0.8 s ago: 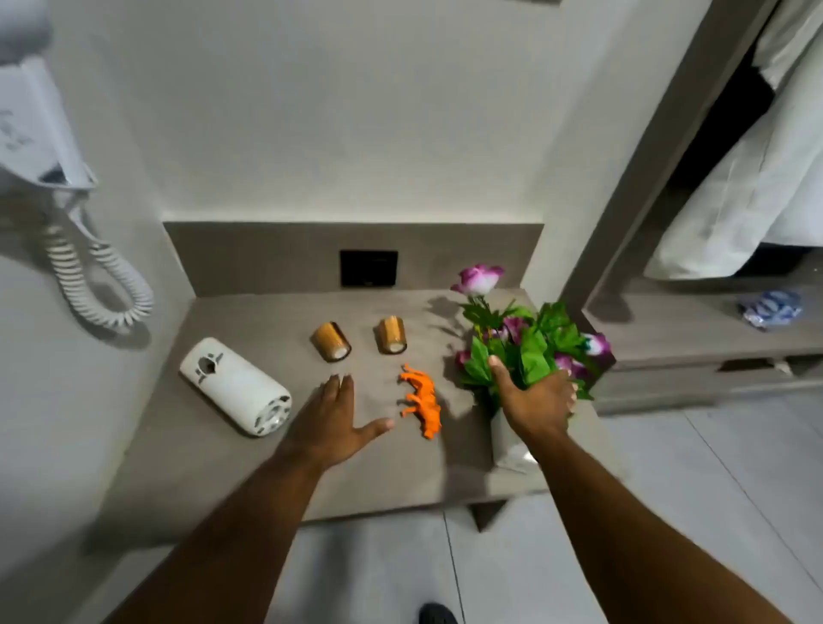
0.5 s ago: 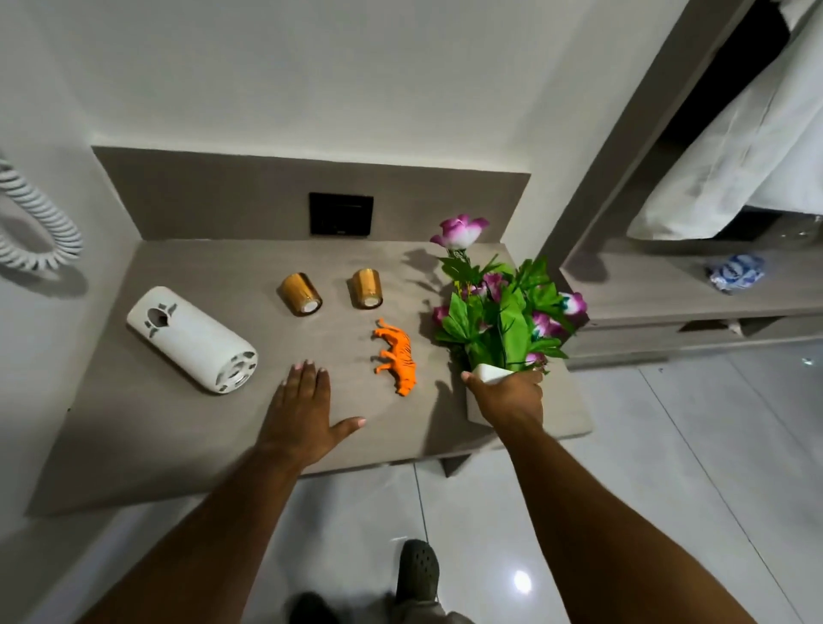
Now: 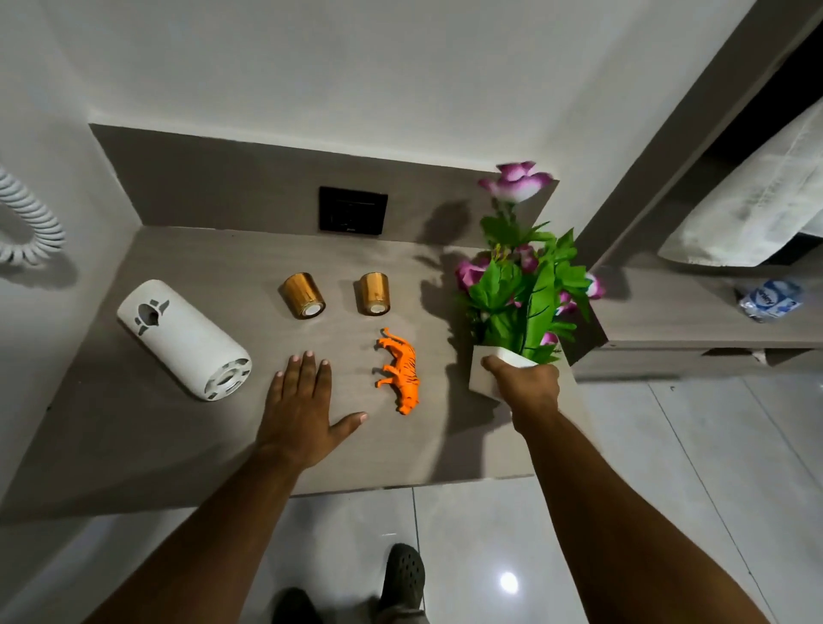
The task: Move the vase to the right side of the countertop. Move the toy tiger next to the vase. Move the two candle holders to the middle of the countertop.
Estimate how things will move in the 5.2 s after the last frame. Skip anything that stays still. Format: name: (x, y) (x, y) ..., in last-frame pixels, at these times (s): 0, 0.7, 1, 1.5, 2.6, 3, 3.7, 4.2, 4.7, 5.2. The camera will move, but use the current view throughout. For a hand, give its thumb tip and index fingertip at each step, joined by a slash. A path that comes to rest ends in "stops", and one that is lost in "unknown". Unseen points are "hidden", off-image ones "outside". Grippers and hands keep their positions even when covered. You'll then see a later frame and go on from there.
white vase with purple flowers: (517, 319) (525, 236) (523, 232) (526, 227) (519, 226) stops
orange toy tiger: (403, 373) (403, 373) (403, 373) (403, 373) (459, 280) (455, 284) (456, 297) stops
gold candle holder: (304, 295) (304, 295) (304, 295) (304, 295) (304, 295) (304, 295) (308, 296) (310, 245) (312, 250) (311, 252)
gold candle holder: (374, 293) (374, 293) (374, 293) (374, 293) (374, 293) (374, 293) (373, 289) (390, 256) stops
left hand: (364, 410)/(323, 363) (367, 391)/(326, 359) (367, 386)/(326, 350) (367, 387)/(325, 353) (364, 385)/(323, 340) (363, 387)/(324, 345) (316, 279)/(284, 297) (326, 254)/(301, 242) (328, 267)/(285, 240) (206, 310)/(178, 328)
right hand: (485, 357)/(530, 370) (486, 289)/(534, 283) (483, 283)/(524, 277) (477, 282)/(523, 275) (462, 279)/(471, 288) (442, 281)/(464, 292) (357, 286)/(377, 292) (375, 263)/(394, 253) (362, 272)/(394, 255) (333, 344)/(371, 311)

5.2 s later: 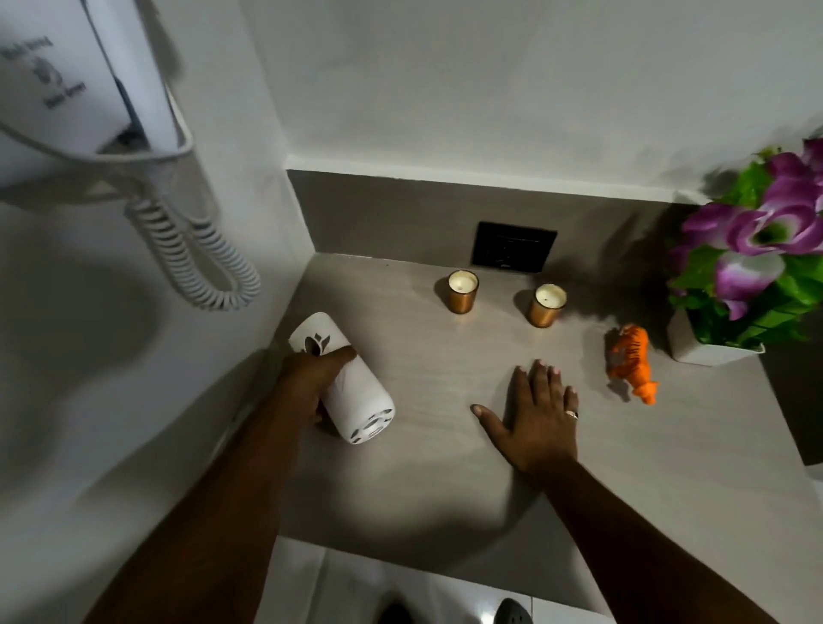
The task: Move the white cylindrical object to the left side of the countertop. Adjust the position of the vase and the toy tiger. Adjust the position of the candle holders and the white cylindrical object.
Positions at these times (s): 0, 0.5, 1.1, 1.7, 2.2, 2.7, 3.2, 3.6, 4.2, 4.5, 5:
white vase with purple flowers: (743, 283) (743, 283) (743, 283) (743, 283) (743, 283) (759, 261) (752, 266) stops
orange toy tiger: (634, 362) (634, 362) (634, 362) (634, 362) (634, 362) (634, 362) (630, 341) (637, 319) (637, 333) stops
gold candle holder: (462, 291) (462, 291) (462, 291) (462, 291) (462, 291) (462, 291) (462, 291) (462, 291) (462, 287) (465, 273) (465, 273)
gold candle holder: (547, 305) (547, 305) (547, 305) (547, 305) (547, 305) (547, 305) (547, 305) (547, 305) (548, 301) (547, 283) (545, 281)
white cylindrical air freshener: (343, 378) (354, 318) (331, 271) stops
left hand: (361, 352)/(335, 362) (389, 306)/(350, 304) (373, 275)/(308, 267) (478, 417)/(448, 363) (477, 420)/(449, 368) (475, 418)/(445, 377) (480, 413)/(444, 378) (476, 416)/(444, 374) (473, 304)/(430, 275) (482, 281)/(461, 266) (443, 320)/(401, 303)
right hand: (479, 402)/(523, 364) (484, 399)/(523, 362) (483, 397)/(523, 358) (502, 407)/(542, 376) (688, 367)/(757, 376) (686, 309)/(733, 315) (629, 337)/(634, 352) (626, 320)/(641, 330) (525, 308)/(560, 296) (528, 288)/(553, 280) (477, 364)/(519, 329)

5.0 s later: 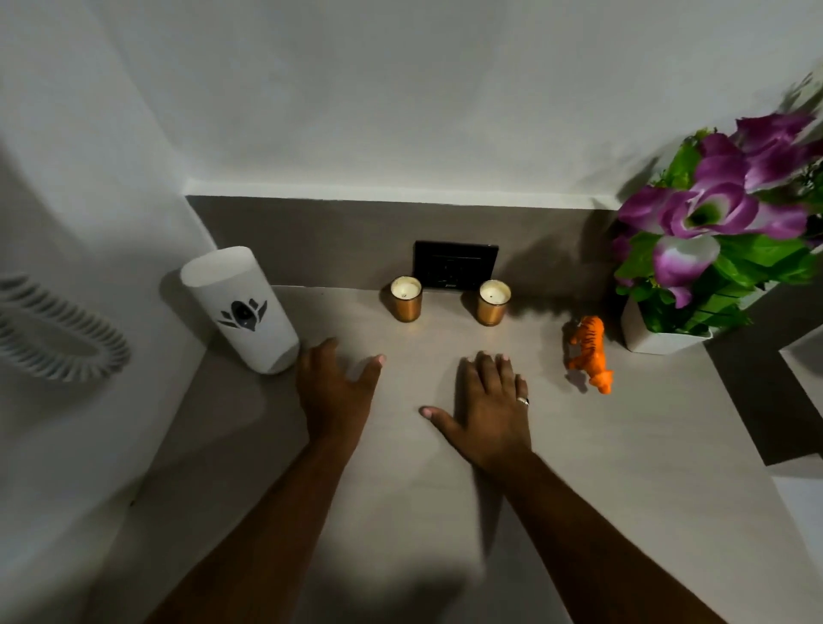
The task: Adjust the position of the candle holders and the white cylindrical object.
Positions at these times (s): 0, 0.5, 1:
white cylindrical air freshener: (242, 311) (246, 300) (238, 270)
left hand: (382, 357)/(335, 340) (302, 330)/(239, 321) (290, 308)/(238, 297)

